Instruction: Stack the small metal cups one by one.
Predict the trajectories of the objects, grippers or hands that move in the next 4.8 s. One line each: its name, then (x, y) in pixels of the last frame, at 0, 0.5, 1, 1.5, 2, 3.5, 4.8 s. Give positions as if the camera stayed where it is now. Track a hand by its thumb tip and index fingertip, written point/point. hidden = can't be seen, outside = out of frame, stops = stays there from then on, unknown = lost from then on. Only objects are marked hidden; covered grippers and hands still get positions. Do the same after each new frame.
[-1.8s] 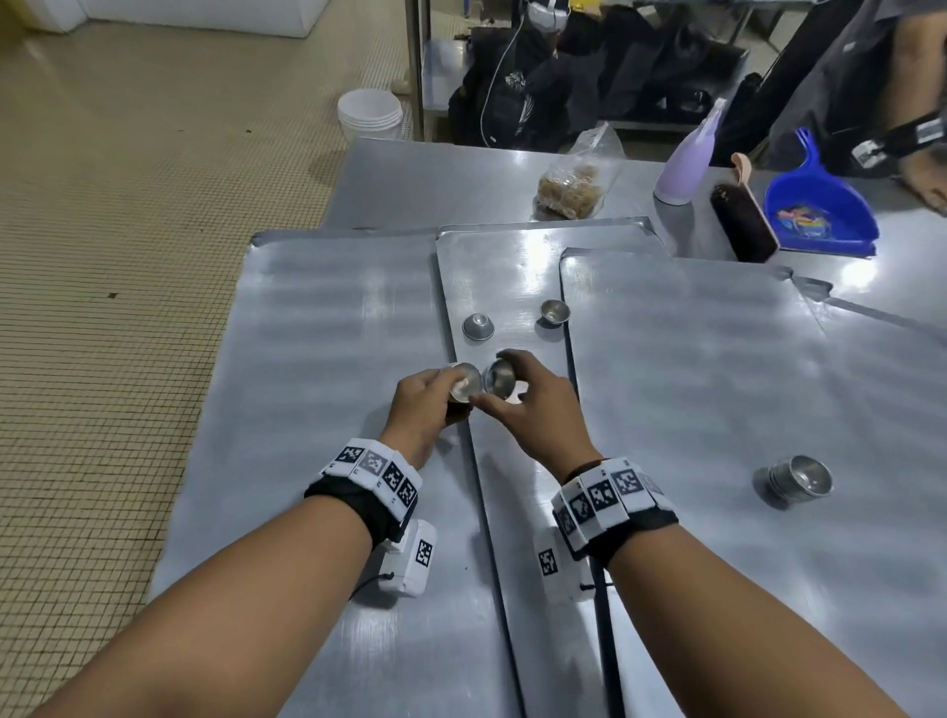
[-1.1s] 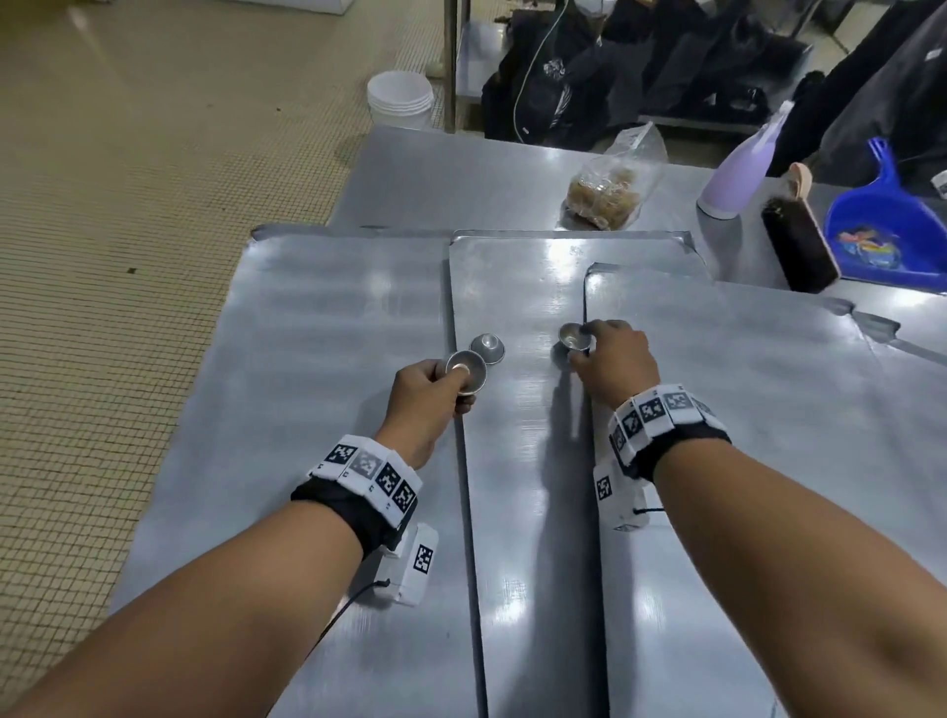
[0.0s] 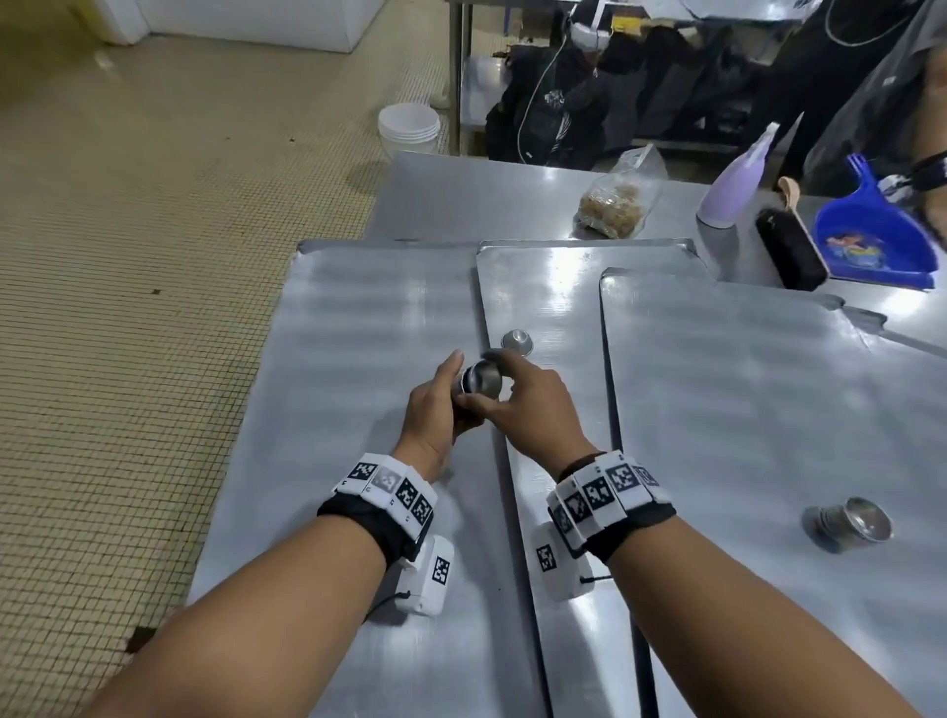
small metal cup stack: (469, 383) (434, 376) (433, 395) (440, 458) (507, 468) (825, 577) outside
small metal cup: (482, 380) (435, 372) (433, 391) (438, 463) (513, 480) hidden hidden
small metal cup: (516, 343) (518, 345) (518, 365) (536, 444) (590, 469) hidden hidden
small metal cup stack: (854, 524) (854, 524) (854, 524) (854, 524) (854, 524) (928, 614) outside
left hand: (463, 354)/(487, 381) (437, 376)/(439, 379) (432, 396)/(439, 397) (439, 457)/(448, 459) (510, 476)/(512, 479) (849, 623)/(831, 575) outside
right hand: (461, 398)/(482, 354) (515, 352)/(520, 330) (515, 373)/(523, 350) (530, 451)/(539, 419) (569, 494)/(581, 474) (924, 640)/(925, 610) outside

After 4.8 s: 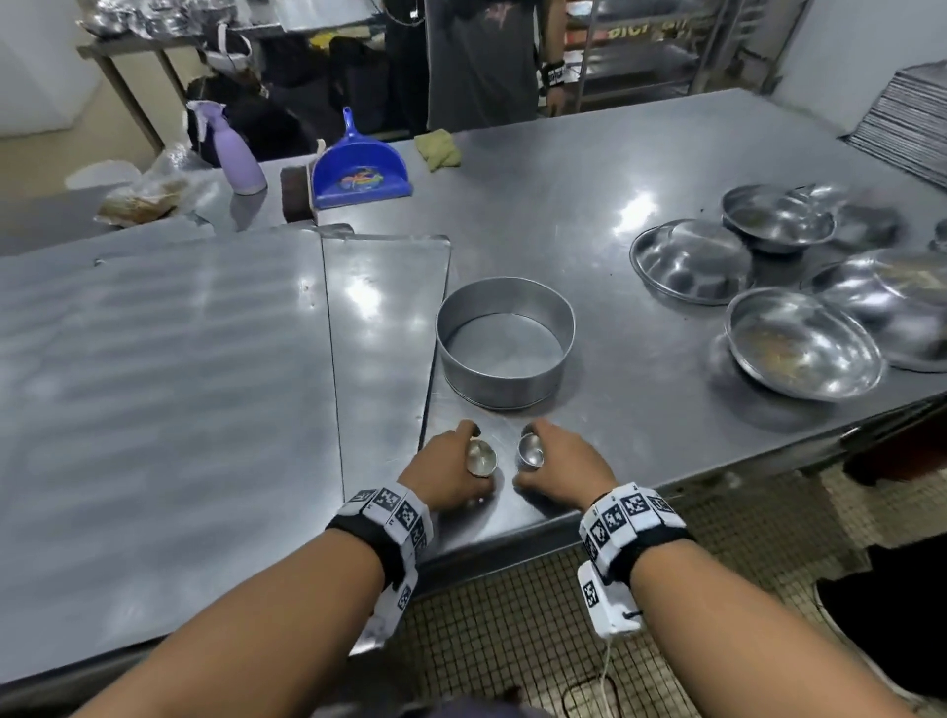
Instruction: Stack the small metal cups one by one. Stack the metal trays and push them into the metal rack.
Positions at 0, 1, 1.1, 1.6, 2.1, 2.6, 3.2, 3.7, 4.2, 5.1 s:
small metal cup stack: (479, 459) (535, 456) stops
small metal cup stack: (531, 452) (574, 449) stops
round metal cake pan: (506, 343) (506, 343) (506, 343) (520, 352) (530, 359) stops
large flat metal tray: (185, 397) (185, 397) (185, 397) (185, 397) (185, 397) (185, 397) (203, 414) (208, 411) (272, 395) (302, 403)
left hand: (494, 480)/(479, 434) (503, 433)/(498, 404) (486, 407)/(476, 378) (499, 396)/(487, 387) (414, 386)/(399, 374) (136, 451)/(137, 445) (39, 437)/(19, 441) (38, 433)/(25, 423) (117, 394)/(104, 379) (158, 396)/(152, 380)
right hand: (514, 481)/(523, 431) (614, 452)/(597, 415) (608, 407)/(603, 386) (557, 386)/(570, 376) (482, 357)/(496, 348) (294, 390)/(319, 376) (292, 393)/(335, 383) (293, 392)/(337, 390) (355, 400)/(399, 400) (390, 427)/(411, 416)

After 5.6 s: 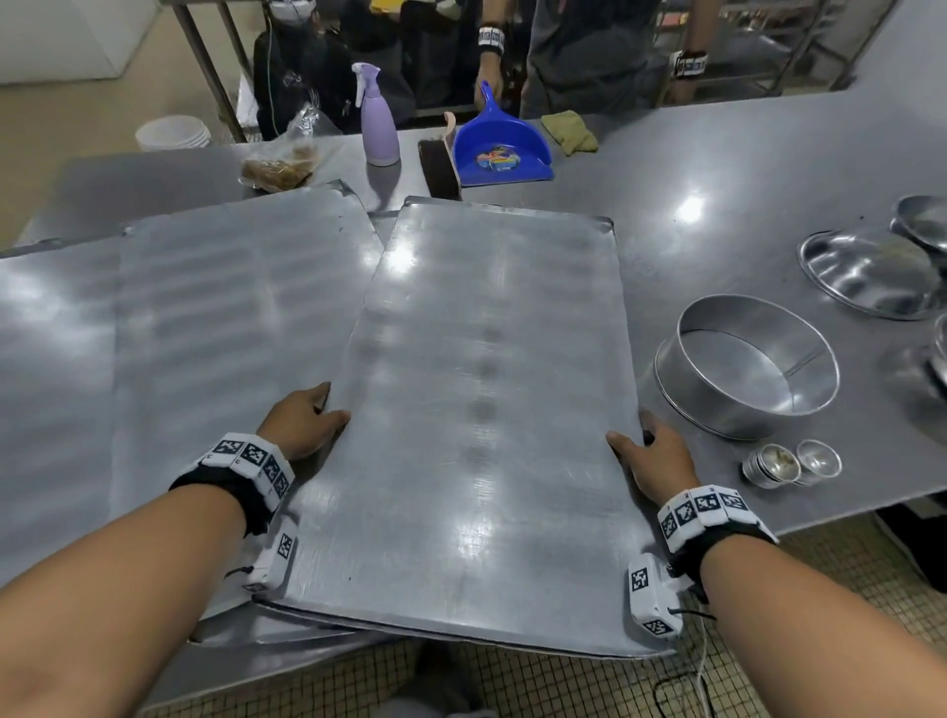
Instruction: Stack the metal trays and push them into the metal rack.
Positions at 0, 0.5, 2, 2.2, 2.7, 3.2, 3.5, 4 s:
large flat metal tray: (491, 392) (512, 405) (489, 475) (497, 497) (499, 511) (465, 463) (337, 376) outside
left hand: (349, 412)/(332, 388) (343, 481)/(328, 446) (341, 639)/(305, 598) (337, 662)/(307, 603) (322, 586)/(307, 611) (298, 543)/(259, 529) (153, 485)/(119, 476) outside
right hand: (610, 434)/(621, 416) (642, 498)/(644, 476) (654, 542)/(652, 509) (671, 552)/(671, 520) (682, 505)/(664, 514) (632, 461)/(642, 469) (533, 375)/(547, 370) (308, 311)/(344, 306)

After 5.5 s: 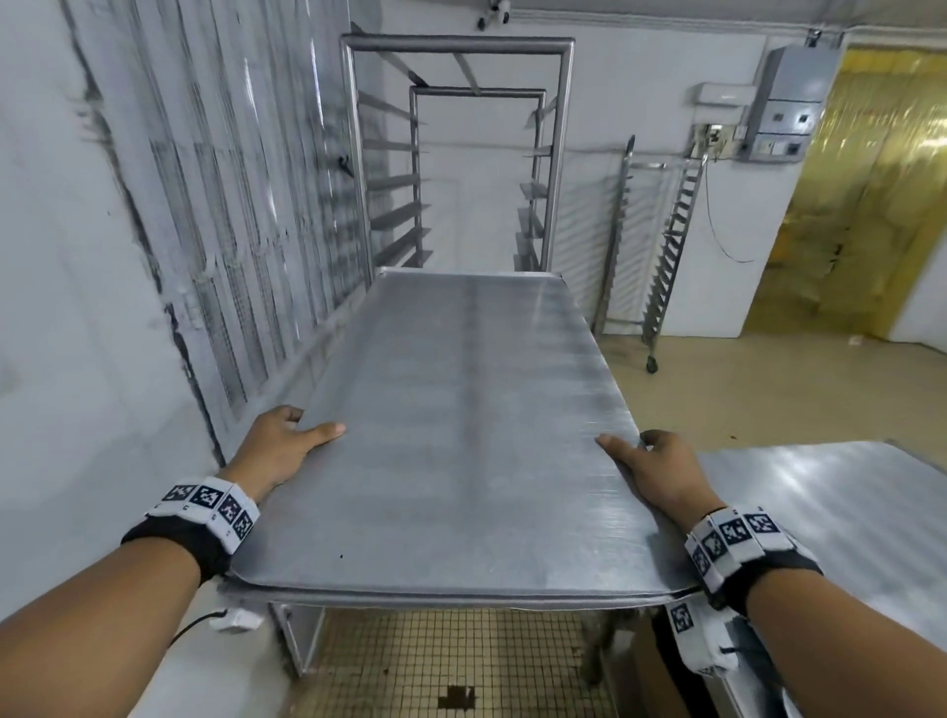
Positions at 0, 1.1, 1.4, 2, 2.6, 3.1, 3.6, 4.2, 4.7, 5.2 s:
large flat metal tray: (468, 400) (460, 308) (462, 301) (452, 272) (447, 256) (447, 241) (452, 243) (450, 237) stops
left hand: (345, 425)/(315, 413) (381, 335)/(355, 343) (385, 333)/(374, 336) (390, 298)/(379, 299) (396, 271)/(382, 280) (414, 285)/(411, 283) (432, 301)/(431, 299) (432, 291)/(431, 290) (436, 280)/(435, 278) (440, 272)/(439, 272)
right hand: (602, 433)/(633, 460) (540, 339)/(556, 355) (537, 329)/(556, 342) (519, 302)/(530, 315) (509, 278)/(525, 289) (472, 286)/(490, 293) (461, 300)/(462, 298) (465, 290)/(470, 289) (467, 279)/(473, 277) (469, 271)/(475, 270)

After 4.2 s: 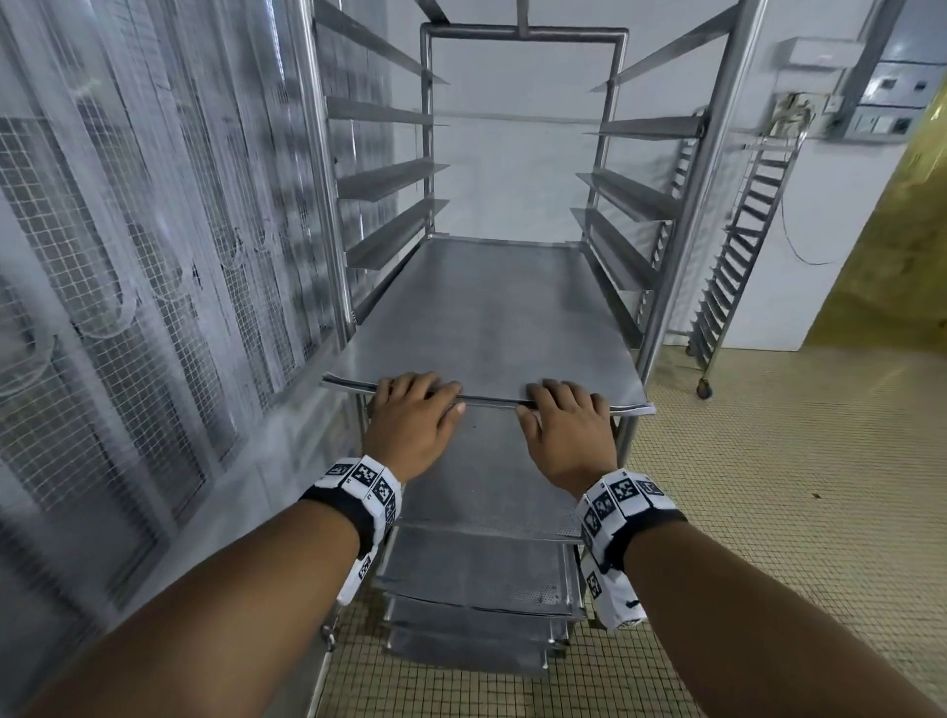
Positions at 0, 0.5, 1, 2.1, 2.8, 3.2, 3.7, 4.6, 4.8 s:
large flat metal tray: (497, 308) (490, 283) (488, 272) (497, 280) hidden hidden hidden hidden hidden
left hand: (456, 406)/(453, 394) (462, 365)/(459, 356) (468, 343)/(466, 337) (610, 489)/(599, 488) outside outside outside outside outside
right hand: (523, 408)/(528, 397) (520, 366)/(527, 357) (519, 343)/(526, 335) (658, 531)/(675, 535) outside unknown

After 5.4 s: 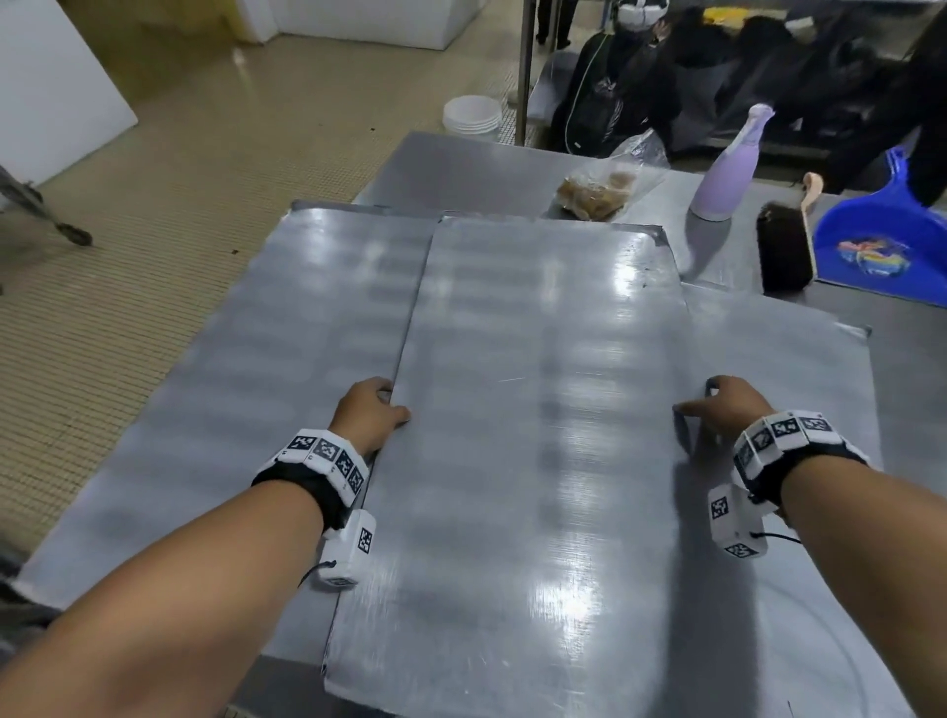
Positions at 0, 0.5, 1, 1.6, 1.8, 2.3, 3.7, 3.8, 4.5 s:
large flat metal tray: (543, 422) (564, 447) (605, 453) (692, 488) (695, 490) (719, 508) (775, 702) (783, 704) outside
left hand: (411, 417)/(405, 399) (425, 407)/(415, 396) (459, 399)/(457, 379) (526, 413)/(519, 392) (531, 425)/(515, 415) (541, 455)/(542, 421) outside outside outside
right hand: (672, 412)/(701, 409) (717, 480)/(755, 461) (781, 504)/(794, 484) (883, 546)/(894, 520) (868, 552)/(887, 534) (884, 569)/(889, 548) outside outside outside

